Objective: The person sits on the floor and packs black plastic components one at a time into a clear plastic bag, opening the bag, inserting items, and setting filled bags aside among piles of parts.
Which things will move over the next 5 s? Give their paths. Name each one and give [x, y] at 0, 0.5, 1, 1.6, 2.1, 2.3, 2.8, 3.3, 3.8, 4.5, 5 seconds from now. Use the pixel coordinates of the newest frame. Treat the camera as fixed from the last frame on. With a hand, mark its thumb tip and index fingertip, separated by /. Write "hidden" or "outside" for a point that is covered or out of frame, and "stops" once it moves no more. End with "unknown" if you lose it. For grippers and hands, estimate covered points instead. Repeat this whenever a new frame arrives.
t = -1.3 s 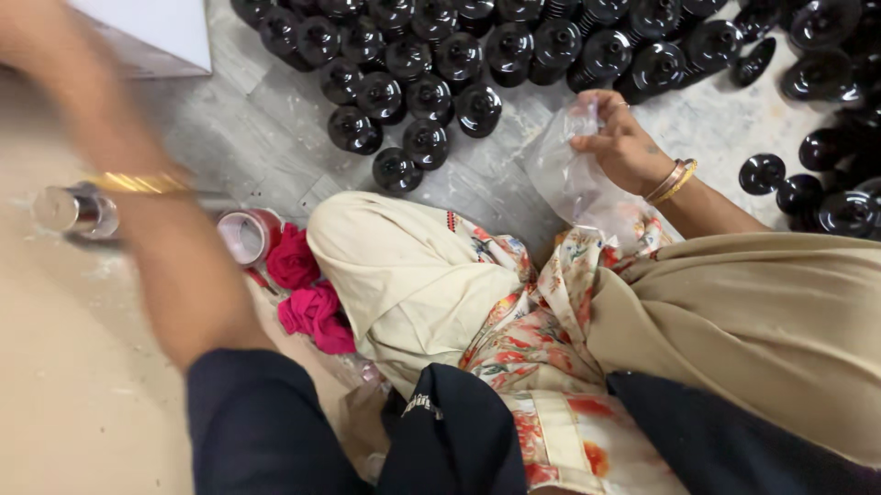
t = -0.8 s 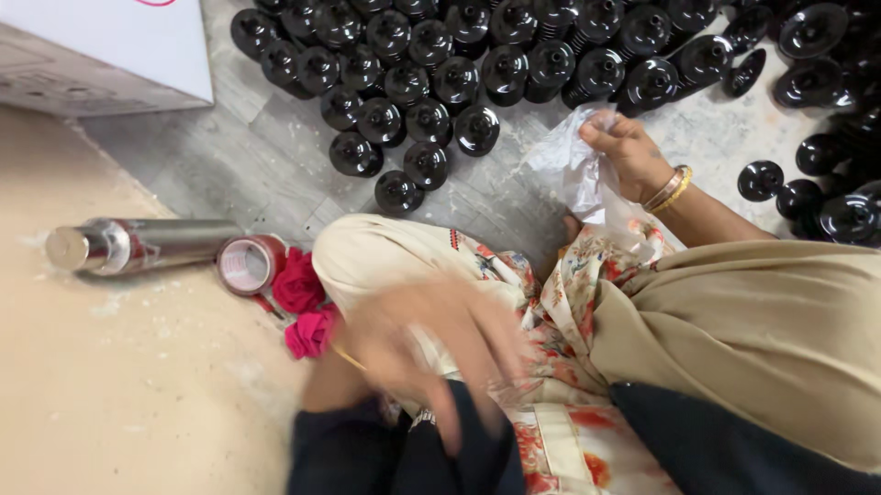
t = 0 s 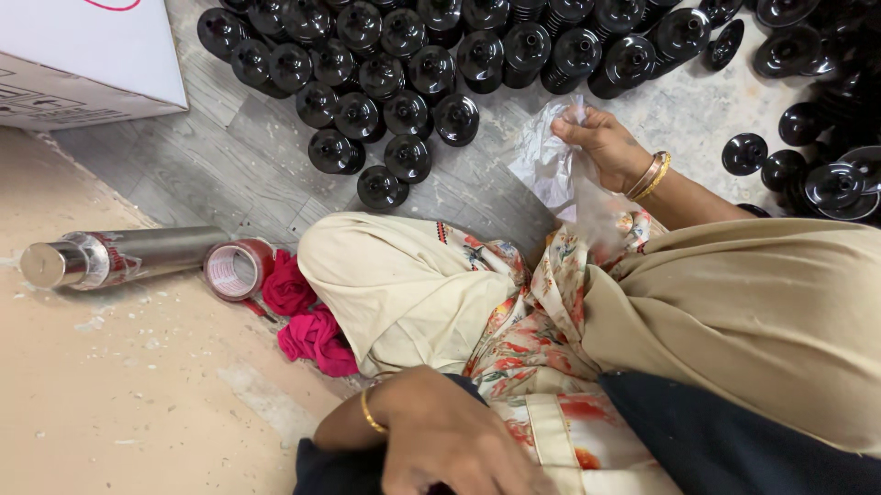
stack of black plastic discs: [456, 120] [456, 120] [456, 120] [487, 128] [512, 132] [512, 132] [512, 132] [512, 132] [512, 132] [512, 132] [541, 150]
clear plastic bag: [556, 165] [557, 171] [561, 172] [571, 170] [557, 182] [558, 181] [541, 177] [529, 167] [522, 178] [512, 170] [518, 167]
bunch of spare clear plastic bags: [562, 170] [561, 176] [565, 176] [576, 179] [568, 199] [570, 200] [551, 206] [590, 186] [632, 165] [631, 154] [604, 139]
right hand: [558, 126]/[558, 123] [557, 130]/[557, 130] [558, 130]/[557, 127] [557, 120]/[557, 110] [555, 120]/[559, 129] [561, 112]/[562, 128] [557, 114]/[545, 133] [559, 112]/[558, 143] [551, 163]/[579, 162] [523, 134]/[530, 140] [540, 123]/[538, 131]

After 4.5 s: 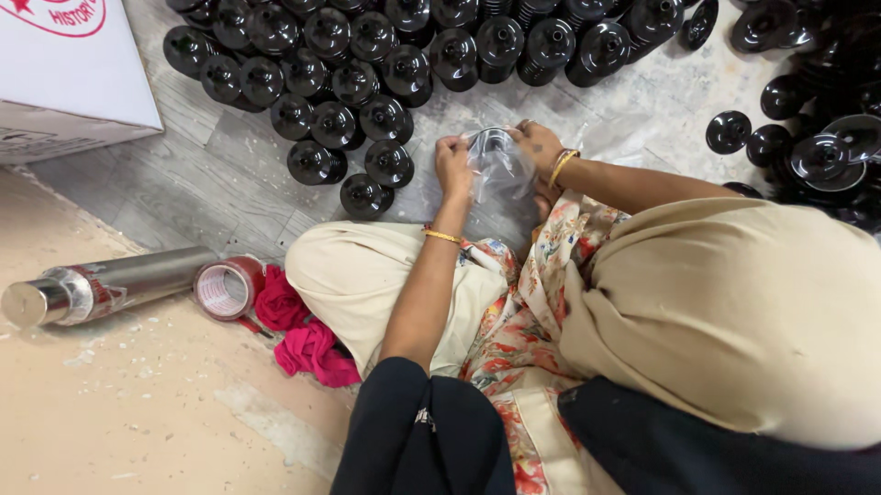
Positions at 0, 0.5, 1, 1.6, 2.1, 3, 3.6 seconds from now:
stack of black plastic discs: [493, 153] [507, 155] [500, 166] [487, 149] [498, 148] [476, 171] [485, 161]
clear plastic bag: [498, 165] [502, 163] [502, 159] [497, 140] [507, 143] [505, 161] [513, 148]
bunch of spare clear plastic bags: [617, 140] [586, 128] [616, 81] [664, 62] [564, 175] [576, 182] [628, 104]
left hand: [464, 129]/[461, 131] [475, 130]/[483, 126] [488, 176]/[479, 174] [477, 146]/[470, 138] [497, 171]/[516, 159] [494, 152]/[498, 144] [496, 156]/[510, 139]
right hand: [506, 128]/[514, 133] [521, 117]/[520, 125] [538, 161]/[536, 150] [551, 135]/[531, 128] [540, 111]/[536, 122] [515, 143]/[513, 152] [520, 156]/[523, 146]

